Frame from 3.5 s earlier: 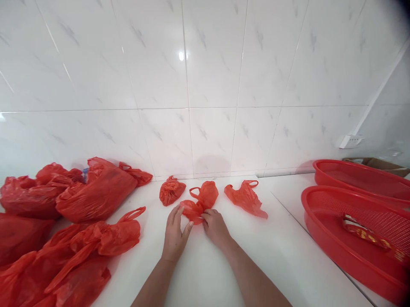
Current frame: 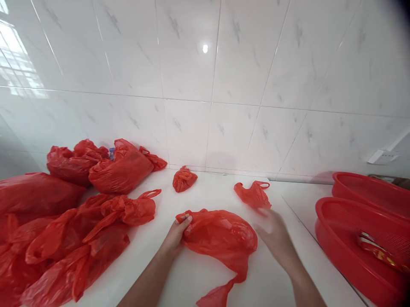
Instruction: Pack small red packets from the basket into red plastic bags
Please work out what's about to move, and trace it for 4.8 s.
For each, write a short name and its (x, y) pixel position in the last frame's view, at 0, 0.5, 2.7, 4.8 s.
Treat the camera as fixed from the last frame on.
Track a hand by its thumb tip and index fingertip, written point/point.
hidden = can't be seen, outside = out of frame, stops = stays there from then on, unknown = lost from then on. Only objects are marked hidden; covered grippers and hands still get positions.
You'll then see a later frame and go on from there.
red plastic bag with long handles: (219, 235) (214, 230) (215, 226) (213, 222)
red mesh basket: (368, 249) outside (316, 253) (316, 253)
bunch of red and gold packets: (382, 252) (404, 253) (269, 225) (210, 224)
small red packet: hidden outside hidden (332, 219)
right hand: (258, 223)/(260, 210) (366, 289)/(357, 277) (258, 227)/(259, 221) (327, 220)/(328, 219)

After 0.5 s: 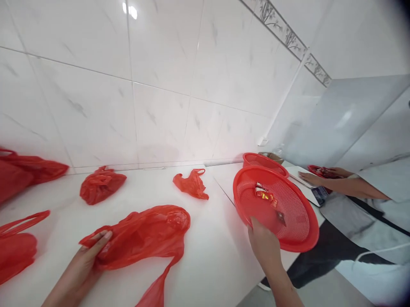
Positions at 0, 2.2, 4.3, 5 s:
red plastic bag with long handles: (144, 236) (142, 232) (140, 229) (131, 238)
red mesh basket: (275, 207) (207, 228) stops
bunch of red and gold packets: (266, 197) (196, 209) (141, 232) (141, 232)
small red packet: (281, 218) hidden (238, 188) hidden
left hand: (114, 234)/(111, 231) (107, 233)/(103, 244) (110, 232)/(107, 237) (98, 232)/(102, 235)
right hand: (253, 226)/(250, 221) (186, 215)/(187, 209) (236, 190)/(236, 189) (150, 217)/(149, 203)

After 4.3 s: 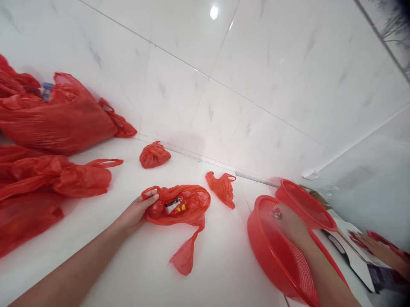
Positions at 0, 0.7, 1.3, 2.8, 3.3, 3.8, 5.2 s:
red plastic bag with long handles: (179, 206) (172, 209) (176, 203) (183, 227) (179, 216) (173, 227) (168, 237)
left hand: (160, 197)/(156, 199) (154, 193)/(155, 196) (149, 179)/(147, 186) (167, 207)/(166, 207) (164, 200)/(169, 199) (165, 202)/(166, 201) (170, 202)/(168, 212)
right hand: (273, 214)/(274, 213) (189, 200)/(191, 186) (202, 207)/(206, 203) unknown

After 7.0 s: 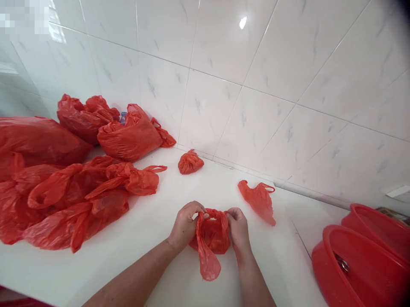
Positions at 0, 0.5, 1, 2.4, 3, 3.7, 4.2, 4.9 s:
knotted red plastic bag: (190, 163) (190, 163) (190, 163) (190, 163) (191, 187) hidden hidden hidden
red plastic bag with long handles: (211, 235) (217, 239) (206, 240) (197, 174) (179, 204) hidden hidden hidden
thin red plastic bag: (258, 200) (258, 200) (258, 200) (258, 200) (258, 200) (258, 200) (258, 200) (226, 198)
left hand: (207, 214)/(205, 220) (213, 236)/(206, 236) (198, 209)/(202, 197) (200, 174)/(196, 164) (178, 189)/(185, 187) unknown
right hand: (227, 215)/(228, 215) (232, 218)/(230, 216) (217, 215)/(216, 221) (227, 206)/(226, 211) (225, 207)/(224, 210) (223, 208)/(222, 210) (267, 211)/(273, 205) (238, 219)/(233, 219)

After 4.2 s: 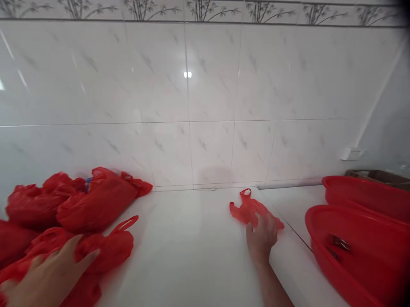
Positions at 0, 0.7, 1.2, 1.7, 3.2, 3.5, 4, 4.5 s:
thin red plastic bag: (254, 213) (215, 225) (201, 233) (206, 227) (209, 233) (210, 241) (203, 269) (212, 253)
right hand: (252, 223)/(256, 214) (227, 246)/(223, 249) (233, 229)/(232, 233) (206, 245)/(211, 257) (230, 228)/(231, 224) (226, 228)/(230, 215) (229, 233)/(224, 228) (206, 248)/(202, 241)

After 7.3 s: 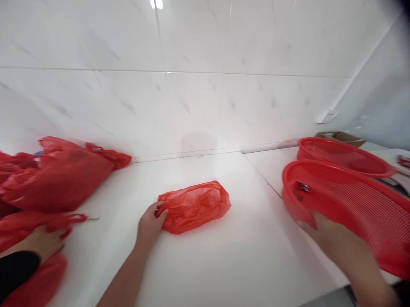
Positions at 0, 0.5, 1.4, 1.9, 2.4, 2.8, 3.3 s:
red mesh basket: (349, 213) (369, 215) (358, 221) stops
bunch of dark red and silver packets: (302, 188) (295, 206) hidden hidden (305, 181) (211, 200) (194, 204)
right hand: (302, 217)/(307, 209) (308, 240)/(301, 225) unknown

